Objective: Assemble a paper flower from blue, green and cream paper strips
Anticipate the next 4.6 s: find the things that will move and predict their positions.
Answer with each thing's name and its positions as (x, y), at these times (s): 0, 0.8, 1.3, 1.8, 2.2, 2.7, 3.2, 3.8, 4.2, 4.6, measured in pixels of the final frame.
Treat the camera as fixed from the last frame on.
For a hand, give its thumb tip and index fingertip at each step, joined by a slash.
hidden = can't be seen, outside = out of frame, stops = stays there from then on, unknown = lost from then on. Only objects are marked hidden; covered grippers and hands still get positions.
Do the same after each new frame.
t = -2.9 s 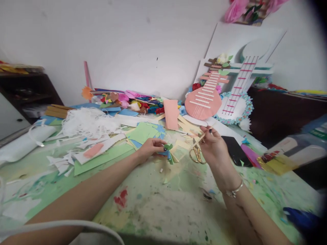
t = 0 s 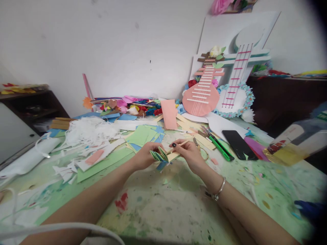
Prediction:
blue, green and cream folded paper flower: (163, 157) (166, 161) (162, 164) (161, 163) (159, 161) (158, 164) (161, 161) (167, 165) (168, 163) (169, 164)
left hand: (165, 157)/(164, 158) (166, 155)/(169, 156) (164, 159)/(162, 159) (165, 158)/(165, 156) (164, 157)/(163, 161) (167, 159)/(166, 161) (164, 157)/(168, 158) (165, 157)/(166, 154) (166, 157)/(163, 150) (165, 158)/(158, 152)
right hand: (174, 143)/(171, 146) (172, 152)/(170, 152) (168, 156)/(167, 155) (169, 154)/(166, 155) (169, 154)/(165, 154) (169, 155)/(165, 157) (172, 153)/(167, 155) (172, 155)/(169, 150) (172, 155)/(170, 147) (172, 156)/(170, 142)

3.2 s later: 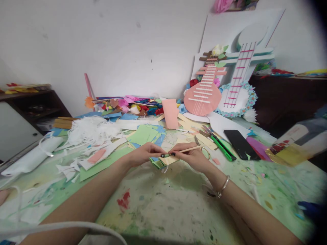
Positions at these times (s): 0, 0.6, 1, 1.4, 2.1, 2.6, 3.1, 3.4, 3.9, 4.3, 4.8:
blue, green and cream folded paper flower: (163, 161) (168, 165) (170, 163) (171, 163) (171, 163) (169, 162) (165, 155) (164, 157) (165, 164) (166, 165) (172, 169)
thin wooden stick: (180, 152) (181, 151) (180, 151) (179, 152) (179, 152) (176, 154) (173, 146) (211, 128) (174, 152) (172, 151) (185, 144)
left hand: (166, 157)/(170, 158) (167, 157)/(168, 154) (167, 157)/(165, 150) (167, 158)/(160, 152) (168, 158)/(158, 154) (167, 153)/(167, 150) (164, 147)/(163, 147) (165, 147)/(166, 146) (169, 151)/(167, 153) (170, 153)/(168, 154) (172, 158)/(172, 157)
right hand: (174, 153)/(168, 155) (174, 155)/(171, 149) (174, 155)/(172, 146) (174, 156)/(172, 141) (175, 156)/(173, 144) (175, 157)/(172, 144) (195, 132)/(182, 136) (203, 128)/(197, 133) (169, 161)/(168, 157) (169, 162)/(170, 157) (175, 155)/(171, 152)

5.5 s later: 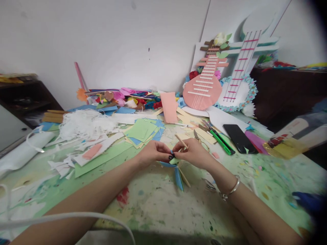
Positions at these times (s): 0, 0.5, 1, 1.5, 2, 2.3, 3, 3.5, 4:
blue, green and cream folded paper flower: (175, 167) (176, 170) (175, 175) (170, 173) (170, 172) (168, 174) (169, 154) (171, 150) (171, 150)
thin wooden stick: (184, 144) (184, 143) (178, 147) (174, 146) (172, 147) (170, 150) (180, 133) (185, 133) (186, 135)
left hand: (174, 158)/(172, 155) (175, 161)/(171, 158) (174, 166)/(171, 162) (170, 163)/(166, 162) (170, 162)/(166, 161) (168, 164)/(168, 163) (166, 143)/(168, 141) (172, 150)/(176, 155) (172, 151)/(175, 154)
right hand: (176, 155)/(173, 156) (179, 158)/(179, 157) (180, 167)/(179, 164) (176, 164)/(178, 161) (176, 164)/(177, 162) (177, 168)/(174, 168) (178, 152)/(180, 149) (179, 147)/(183, 144) (176, 147)/(183, 145)

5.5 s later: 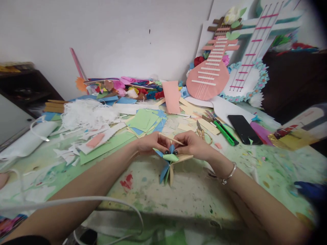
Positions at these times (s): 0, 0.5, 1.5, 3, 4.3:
thin wooden stick: (173, 140) (178, 138) (175, 136) stops
left hand: (170, 154)/(170, 150) (171, 156)/(168, 153) (169, 155)/(166, 152) (171, 147)/(166, 149) (174, 154)/(170, 152)
right hand: (175, 154)/(173, 152) (179, 153)/(177, 152) (178, 153)/(178, 151) (180, 148)/(177, 148) (182, 152)/(178, 151)

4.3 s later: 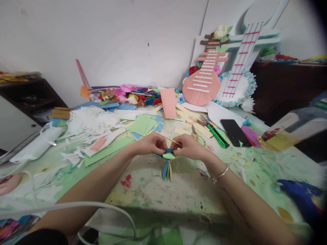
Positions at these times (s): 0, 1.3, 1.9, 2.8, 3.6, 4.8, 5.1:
blue, green and cream folded paper flower: (168, 161) (168, 154) (164, 159) (164, 140) (163, 141) (165, 147) (165, 145)
thin wooden stick: (171, 140) (162, 142) (157, 149) (163, 126) (160, 128) (167, 131) (169, 133)
left hand: (168, 155)/(165, 154) (163, 147)/(168, 145) (165, 146)/(161, 149) (161, 133)/(158, 136) (159, 144)/(156, 136) (166, 148)/(161, 143) (167, 148)/(162, 143)
right hand: (176, 153)/(173, 153) (173, 143)/(167, 144) (167, 149)/(168, 151) (177, 130)/(178, 122) (167, 149)/(160, 144) (165, 148)/(166, 146) (164, 145)/(164, 142)

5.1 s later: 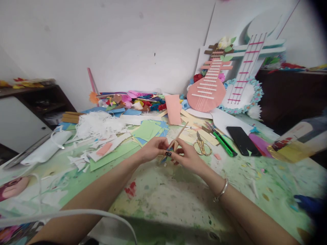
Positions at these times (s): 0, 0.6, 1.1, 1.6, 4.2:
blue, green and cream folded paper flower: (171, 152) (179, 154) (178, 155) (179, 156) (189, 171)
thin wooden stick: (175, 140) (178, 145) (178, 146) (183, 145) (149, 154)
left hand: (173, 155)/(167, 150) (173, 154)/(175, 151) (173, 155)/(173, 154) (172, 152)/(174, 155) (181, 174)/(191, 163)
right hand: (169, 152)/(170, 149) (177, 144)/(178, 145) (177, 146)/(177, 146) (178, 148)/(178, 146) (186, 147)/(182, 147)

